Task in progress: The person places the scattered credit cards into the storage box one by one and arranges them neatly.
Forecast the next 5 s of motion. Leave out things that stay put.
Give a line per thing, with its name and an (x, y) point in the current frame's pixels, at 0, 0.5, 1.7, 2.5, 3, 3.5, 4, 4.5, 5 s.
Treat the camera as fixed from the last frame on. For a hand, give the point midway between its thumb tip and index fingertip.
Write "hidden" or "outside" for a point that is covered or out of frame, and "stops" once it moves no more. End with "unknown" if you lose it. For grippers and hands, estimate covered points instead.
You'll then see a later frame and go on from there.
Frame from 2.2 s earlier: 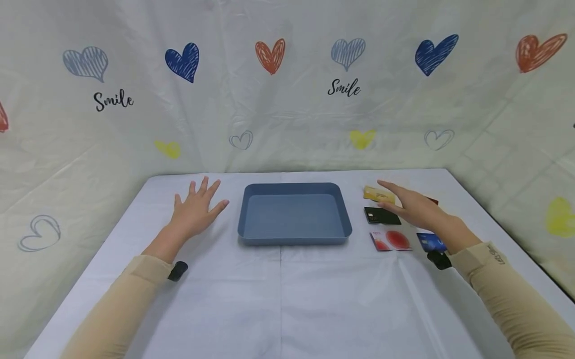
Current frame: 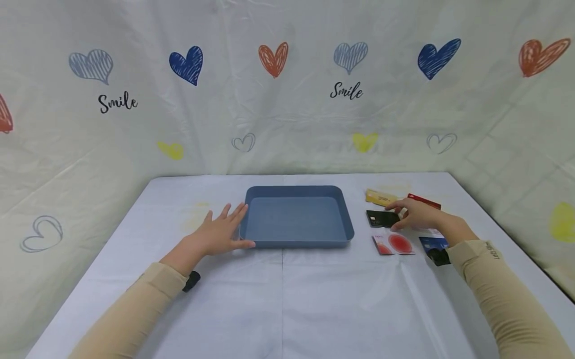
black credit card: (384, 218) (384, 218) (383, 212) (372, 208) (358, 206) (340, 206) (327, 205) (316, 204) (307, 201)
right hand: (395, 220) (395, 221) (395, 215) (385, 211) (371, 210) (353, 210) (340, 208) (329, 206) (319, 203)

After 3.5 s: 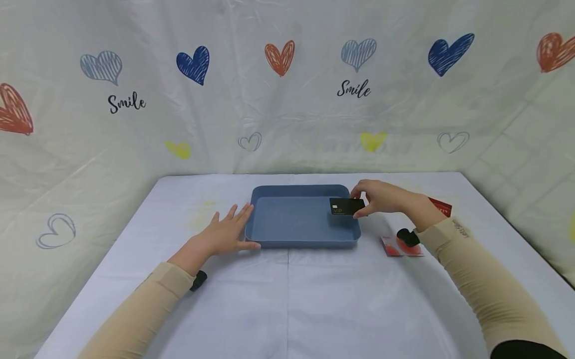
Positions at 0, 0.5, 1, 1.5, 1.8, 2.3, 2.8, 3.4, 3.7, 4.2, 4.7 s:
black credit card: (347, 206) (333, 205) (323, 204) (313, 201) (307, 196) (297, 196) (289, 200) (279, 207) (277, 208) (273, 205) (273, 207)
right hand: (360, 211) (347, 208) (336, 206) (326, 203) (319, 197) (308, 198) (301, 202) (291, 207) (288, 208) stops

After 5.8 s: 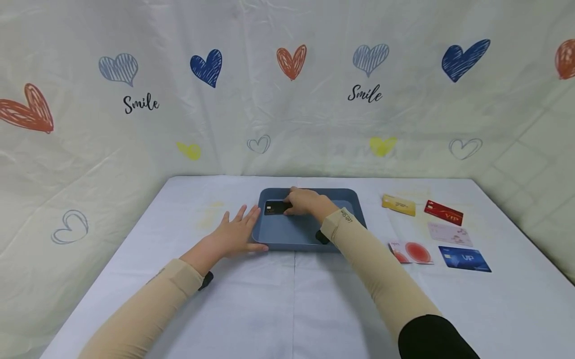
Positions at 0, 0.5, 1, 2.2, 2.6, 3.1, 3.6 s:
right hand: (291, 209) (291, 209) (297, 201) (343, 190) (365, 188) (383, 189) (407, 192)

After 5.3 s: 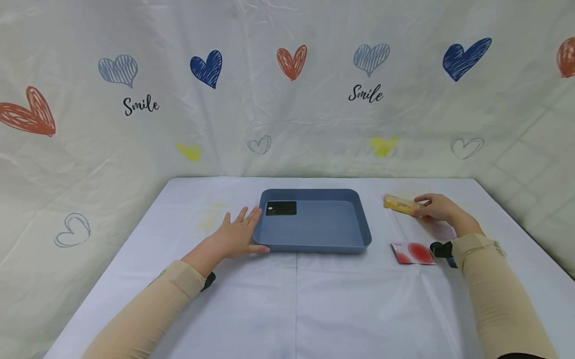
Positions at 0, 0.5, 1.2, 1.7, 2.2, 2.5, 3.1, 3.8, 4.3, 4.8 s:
gold VIP card: (401, 205) (402, 205) (402, 202) (401, 195) (397, 188) (394, 183) (374, 186) (347, 191) (319, 202) (304, 209)
right hand: (423, 208) (424, 208) (427, 204) (423, 196) unknown

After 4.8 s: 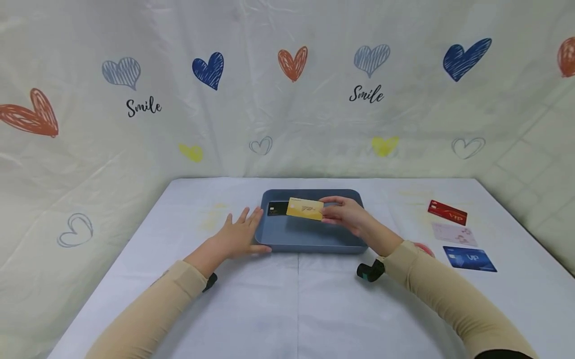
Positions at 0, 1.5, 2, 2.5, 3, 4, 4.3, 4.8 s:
gold VIP card: (305, 209) (287, 222) (283, 223) stops
right hand: (328, 207) (307, 216) (304, 217) (302, 220) stops

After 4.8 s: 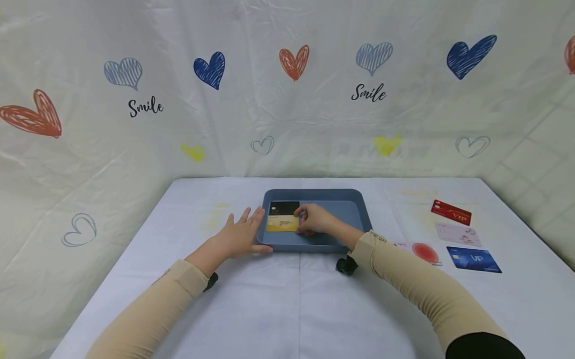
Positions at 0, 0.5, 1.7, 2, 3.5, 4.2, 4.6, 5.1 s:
right hand: (302, 223) (301, 223) (344, 215) (358, 215) (431, 246) (439, 253) (439, 254) (443, 248)

